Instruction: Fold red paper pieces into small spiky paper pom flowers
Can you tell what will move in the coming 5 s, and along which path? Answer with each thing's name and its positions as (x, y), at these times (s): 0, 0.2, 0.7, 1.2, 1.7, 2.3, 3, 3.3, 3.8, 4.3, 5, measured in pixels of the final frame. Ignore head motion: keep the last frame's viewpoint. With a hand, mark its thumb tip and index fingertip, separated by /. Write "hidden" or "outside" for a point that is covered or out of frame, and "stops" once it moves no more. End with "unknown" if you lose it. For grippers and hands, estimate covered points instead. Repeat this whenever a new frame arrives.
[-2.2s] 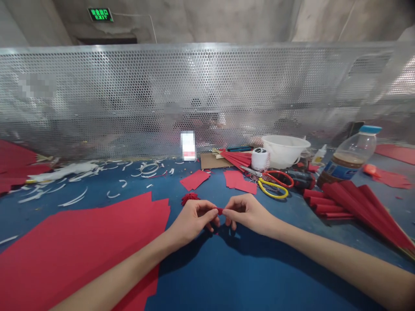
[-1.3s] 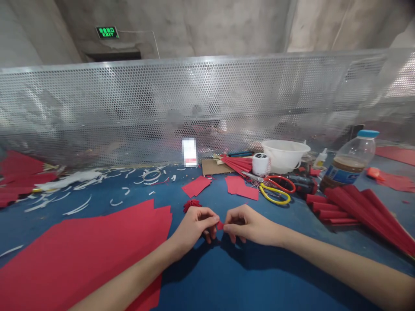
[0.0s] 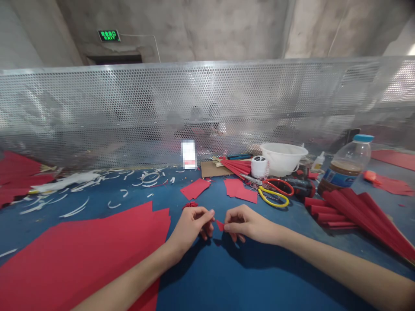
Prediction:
small folded red paper triangle: (220, 226) (221, 227) (221, 227) (220, 217) (221, 219) (221, 223) (224, 212) (226, 210) (224, 211) (216, 219) hidden
spiky red paper flower: (191, 206) (191, 206) (191, 206) (191, 206) (191, 206) (191, 206) (191, 206) (195, 210) (210, 216) stops
left hand: (217, 210)/(215, 224) (220, 218)/(218, 226) (221, 220)/(219, 230) (224, 221)/(221, 229) (223, 223)/(220, 229) (224, 228)/(221, 235) (200, 210)/(203, 198) (196, 210)/(200, 201) (208, 217)/(217, 210) (210, 220)/(217, 209) (211, 216)/(216, 211)
right hand: (224, 229)/(228, 235) (225, 231)/(228, 236) (226, 228)/(229, 235) (222, 221)/(226, 227) (226, 230)/(231, 236) (225, 231)/(229, 238) (227, 218)/(230, 223) (231, 213)/(229, 218) (230, 211)/(227, 204) (227, 235)/(215, 225) (227, 234)/(214, 224)

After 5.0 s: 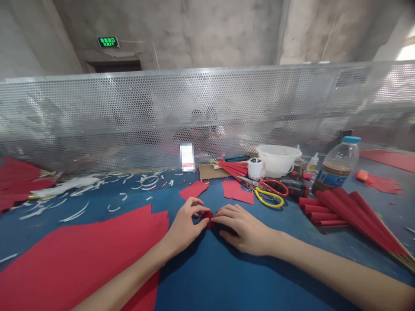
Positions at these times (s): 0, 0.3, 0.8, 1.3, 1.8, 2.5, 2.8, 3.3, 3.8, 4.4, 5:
spiky red paper flower: (206, 217) (207, 217) (208, 219) (211, 224) (213, 223) (215, 222) (214, 221) (216, 222) (216, 224) (218, 227) (217, 227)
left hand: (209, 218)/(213, 212) (209, 217)/(215, 212) (213, 222)/(216, 215) (215, 221)/(215, 221) (217, 224)/(217, 221) (216, 225)/(217, 217) (217, 226)/(218, 210) (219, 226)/(220, 220) (219, 226)/(223, 223) (220, 226)/(219, 224) (210, 230)/(222, 222)
right hand: (224, 234)/(211, 225) (224, 234)/(211, 225) (225, 235)/(212, 228) (225, 217)/(221, 216) (227, 219)/(225, 217) (231, 224)/(222, 221) (226, 225)/(219, 217) (227, 229)/(217, 218) (223, 240)/(217, 219) (217, 241)/(213, 213) (219, 236)/(213, 215)

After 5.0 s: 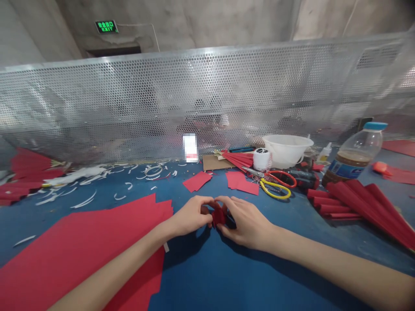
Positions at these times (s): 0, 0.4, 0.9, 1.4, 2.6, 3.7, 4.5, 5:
small folded red paper triangle: hidden hidden hidden (230, 204) (227, 211) (225, 213) (233, 200) (233, 200)
spiky red paper flower: (219, 217) (225, 220) (228, 223) (227, 222) (219, 215) (216, 210) (202, 197) (199, 198)
left hand: (212, 220)/(224, 212) (215, 222)/(222, 216) (217, 219)/(221, 211) (230, 228)/(235, 218) (221, 215)/(222, 212) (222, 217)/(226, 204) (205, 200)/(207, 188) (208, 202)/(205, 188)
right hand: (221, 225)/(215, 205) (220, 227)/(214, 207) (227, 205)/(221, 202) (235, 202)/(226, 198) (231, 217)/(234, 220) (228, 217)/(224, 222) (243, 192)/(246, 182) (245, 186)/(243, 182)

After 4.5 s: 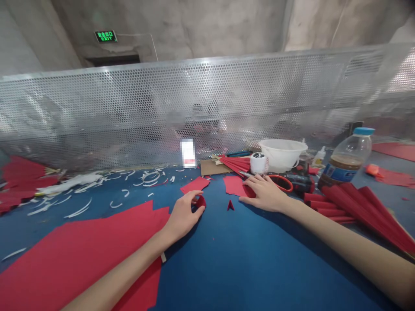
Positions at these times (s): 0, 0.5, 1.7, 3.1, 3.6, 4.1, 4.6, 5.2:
small red paper rectangle: (246, 191) (246, 194) (217, 211) (219, 212) (220, 213) (219, 212) stops
left hand: (203, 206)/(204, 194) (205, 208)/(203, 194) (215, 206)/(217, 207) (223, 216)/(224, 218) (223, 217)/(223, 221) (223, 215)/(221, 220) (220, 213)/(220, 218) (218, 211)/(219, 217)
right hand: (241, 197)/(244, 187) (243, 191)/(240, 187) (222, 209)/(220, 211) (220, 208)/(226, 218) (222, 209)/(227, 219) (223, 206)/(230, 220) (221, 209)/(223, 222) (221, 207)/(226, 219)

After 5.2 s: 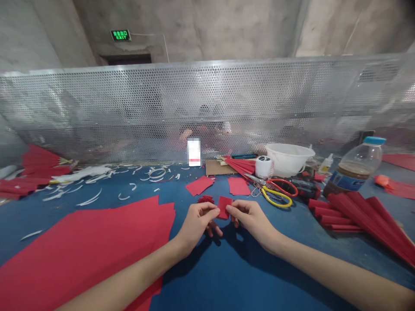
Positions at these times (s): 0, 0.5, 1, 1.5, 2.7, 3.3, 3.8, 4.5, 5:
small red paper rectangle: (224, 207) (223, 206) (223, 205) (225, 209) (230, 216) (224, 215) (222, 216) stops
left hand: (223, 209)/(223, 215) (221, 207)/(222, 212) (222, 211)/(222, 218) (230, 223)/(230, 225) (226, 215)/(223, 228) (223, 211)/(226, 211) (221, 212)/(225, 216) (221, 215)/(226, 213) (217, 217)/(225, 208)
right hand: (227, 206)/(231, 218) (227, 206)/(227, 214) (226, 211)/(227, 203) (226, 210)/(228, 221) (227, 209)/(229, 219) (227, 206)/(237, 223) (225, 223)/(236, 231) (230, 218)/(230, 217) (225, 215)/(224, 215)

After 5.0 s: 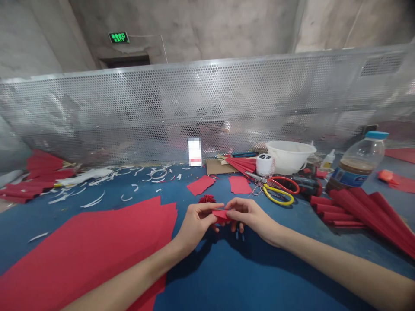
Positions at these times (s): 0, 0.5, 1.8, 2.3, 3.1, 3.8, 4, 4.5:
small red paper rectangle: (222, 216) (224, 222) (229, 219) (229, 219) (228, 227) (227, 230) (228, 235) (225, 231)
left hand: (218, 216)/(227, 206) (225, 212)/(222, 205) (231, 220)/(234, 224) (231, 219)/(233, 225) (229, 223)/(228, 232) (226, 214)/(224, 223) (227, 216)/(226, 223) (222, 212)/(221, 221)
right hand: (227, 213)/(225, 213) (224, 221)/(230, 235) (230, 206)/(232, 217) (230, 205)/(233, 216) (226, 215)/(236, 226) (226, 223)/(240, 230) (226, 228)/(239, 233) (225, 229)/(236, 238)

